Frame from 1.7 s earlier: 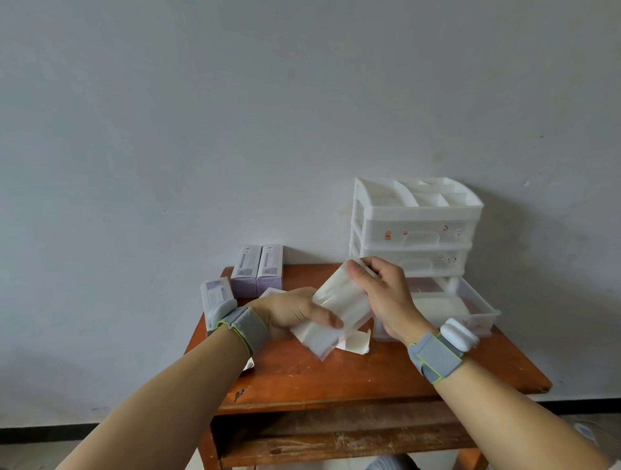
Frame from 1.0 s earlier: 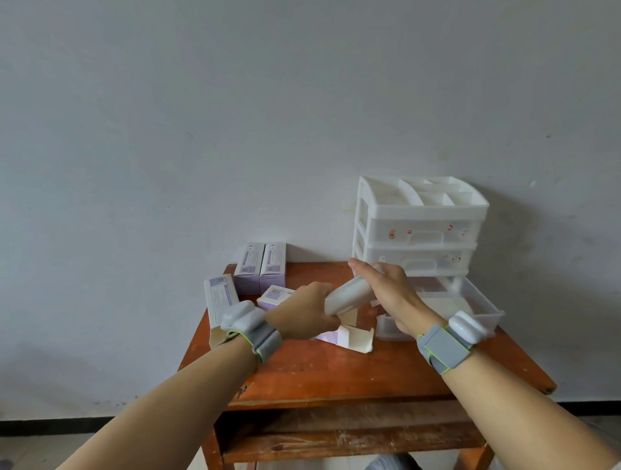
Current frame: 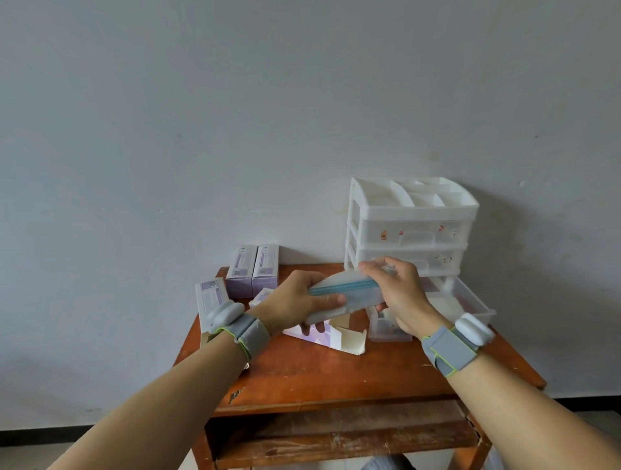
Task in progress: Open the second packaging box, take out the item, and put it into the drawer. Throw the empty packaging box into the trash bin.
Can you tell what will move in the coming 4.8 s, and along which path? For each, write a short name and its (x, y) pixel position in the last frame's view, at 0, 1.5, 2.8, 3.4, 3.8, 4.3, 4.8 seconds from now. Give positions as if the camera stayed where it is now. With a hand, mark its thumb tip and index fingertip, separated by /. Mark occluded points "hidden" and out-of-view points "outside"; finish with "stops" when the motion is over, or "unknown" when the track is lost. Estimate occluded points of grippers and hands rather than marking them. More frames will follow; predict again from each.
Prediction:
bundle of clear zip bags: (347, 292) (431, 268) (413, 281) (414, 286) (414, 286) hidden hidden
translucent plastic drawer: (444, 307) (444, 307) (444, 307) (435, 311) (427, 301) (413, 285) (410, 281)
left hand: (345, 297)/(338, 292) (395, 271)/(389, 260) (414, 296)/(402, 298) (403, 320)/(391, 301) (384, 307)/(369, 274) (373, 288)/(358, 260) (367, 280)/(353, 264)
right hand: (361, 260)/(364, 271) (454, 264)/(455, 257) (428, 288)/(444, 293) (453, 327)/(456, 284) (447, 317)/(466, 274) (434, 291)/(451, 269) (428, 283)/(450, 274)

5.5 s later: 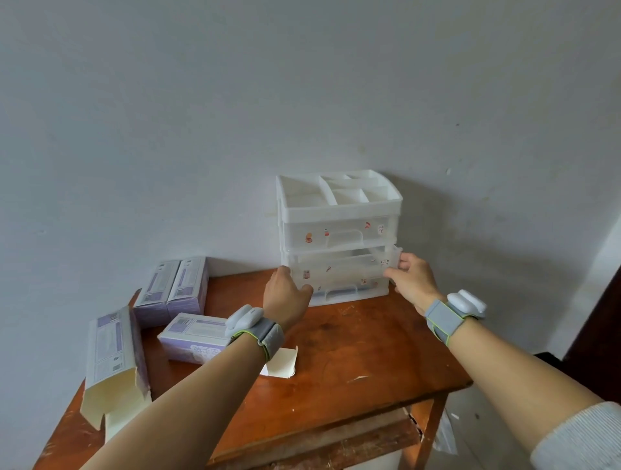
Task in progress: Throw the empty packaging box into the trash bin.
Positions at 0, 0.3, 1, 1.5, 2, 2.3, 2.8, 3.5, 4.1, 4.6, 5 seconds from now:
translucent plastic drawer: (343, 267) (347, 275) (359, 284) stops
purple and white cardboard box: (116, 357) (116, 357) (116, 357) (116, 357) (99, 366) (33, 374) outside outside outside outside outside
purple and white cardboard box: (202, 340) (202, 340) (202, 340) (202, 340) (204, 351) (133, 354) outside outside outside outside outside
left hand: (306, 287)/(295, 274) (309, 295)/(298, 286) (289, 306)/(281, 287) (179, 320)/(170, 307) (112, 363)/(101, 345) (25, 373)/(21, 354) outside outside outside outside outside
right hand: (383, 272)/(389, 256) (394, 280)/(405, 261) (433, 274)/(429, 250) (298, 274)/(296, 268) (229, 367)/(226, 337) (142, 366)/(153, 331) outside outside outside outside outside

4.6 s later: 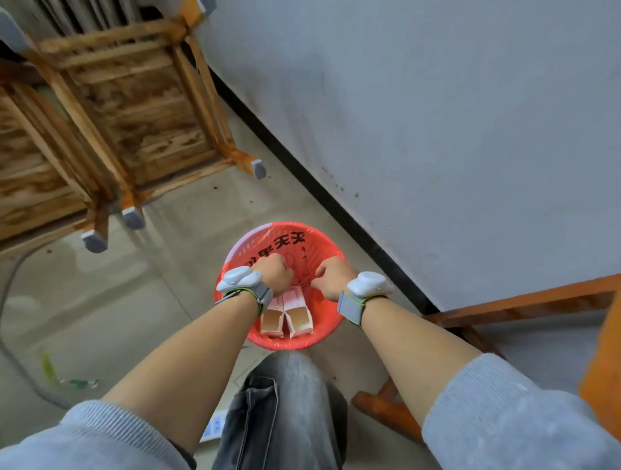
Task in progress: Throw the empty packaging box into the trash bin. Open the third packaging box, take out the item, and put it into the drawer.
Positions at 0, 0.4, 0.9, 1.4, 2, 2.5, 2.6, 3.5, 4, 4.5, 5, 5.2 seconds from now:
left hand: (285, 270)/(282, 276) (326, 220)/(319, 226) outside outside outside outside outside outside outside outside outside outside
right hand: (316, 284)/(316, 280) (373, 248)/(370, 243) outside outside outside outside outside unknown

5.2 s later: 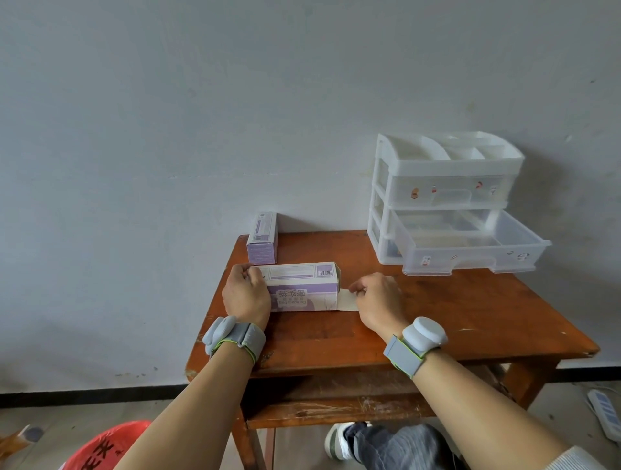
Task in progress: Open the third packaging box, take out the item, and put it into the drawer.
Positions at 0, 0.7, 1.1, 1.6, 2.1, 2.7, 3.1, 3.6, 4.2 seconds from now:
left hand: (247, 266)/(252, 267) (246, 266)/(251, 267) (247, 266)/(252, 266) (248, 266)/(252, 266) (248, 266)/(253, 265) (249, 265)/(253, 265) (249, 265)/(252, 264) (248, 264)/(248, 265) (262, 252)/(260, 250)
right hand: (362, 289)/(350, 289) (375, 289)/(363, 288) (363, 290)/(360, 286) (355, 276)/(356, 270) (335, 264)/(340, 265) (343, 268)/(336, 272) (338, 297)/(337, 296) (332, 275)/(327, 272) (330, 277)/(326, 270)

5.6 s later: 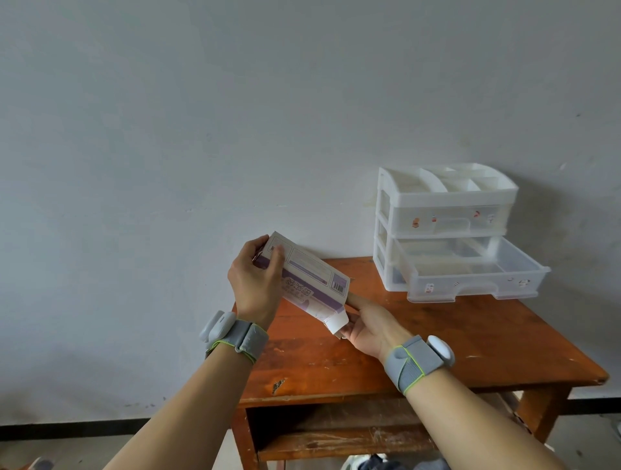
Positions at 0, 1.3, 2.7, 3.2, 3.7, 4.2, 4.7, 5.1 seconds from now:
purple and white cardboard box: (303, 278) (282, 299) (280, 309) (283, 310) (288, 313) (282, 312) stops
bundle of clear zip bags: hidden (339, 301) (354, 292) (356, 307) (374, 323) (409, 327) (403, 329) (401, 330)
left hand: (275, 245)/(271, 237) (245, 277)/(243, 278) (240, 291)/(239, 291) (246, 291)/(241, 290) (262, 287)/(252, 279) (372, 333)/(355, 295) (383, 335)/(374, 302) (385, 334)/(376, 313)
right hand: (333, 296)/(334, 298) (343, 304)/(342, 306) (381, 277)/(379, 273) (354, 304)/(374, 291) (388, 322)/(399, 309) (434, 329)/(445, 315) (418, 320)/(423, 309) (433, 324)/(425, 311)

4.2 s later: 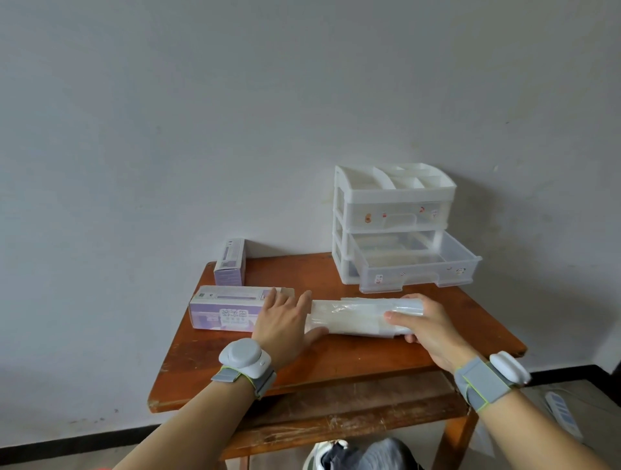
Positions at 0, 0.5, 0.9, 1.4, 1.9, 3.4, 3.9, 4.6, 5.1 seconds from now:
bundle of clear zip bags: (361, 317) (356, 319) (354, 320) (348, 318) (348, 325) (359, 330) (377, 276) (415, 256) (414, 263)
left hand: (326, 324)/(310, 289) (337, 325)/(329, 295) (339, 324)/(331, 305) (337, 325)/(332, 304) (333, 332)/(335, 320) (347, 336)/(346, 321) (347, 287)/(355, 259) (391, 251)/(394, 248) (393, 257)/(398, 256)
right hand: (383, 317)/(394, 304) (369, 309)/(374, 299) (382, 312)/(376, 301) (365, 327)/(359, 304) (361, 336)/(361, 327) (383, 294)/(368, 318) (393, 267)/(395, 264) (426, 250)/(419, 242) (427, 263)/(428, 260)

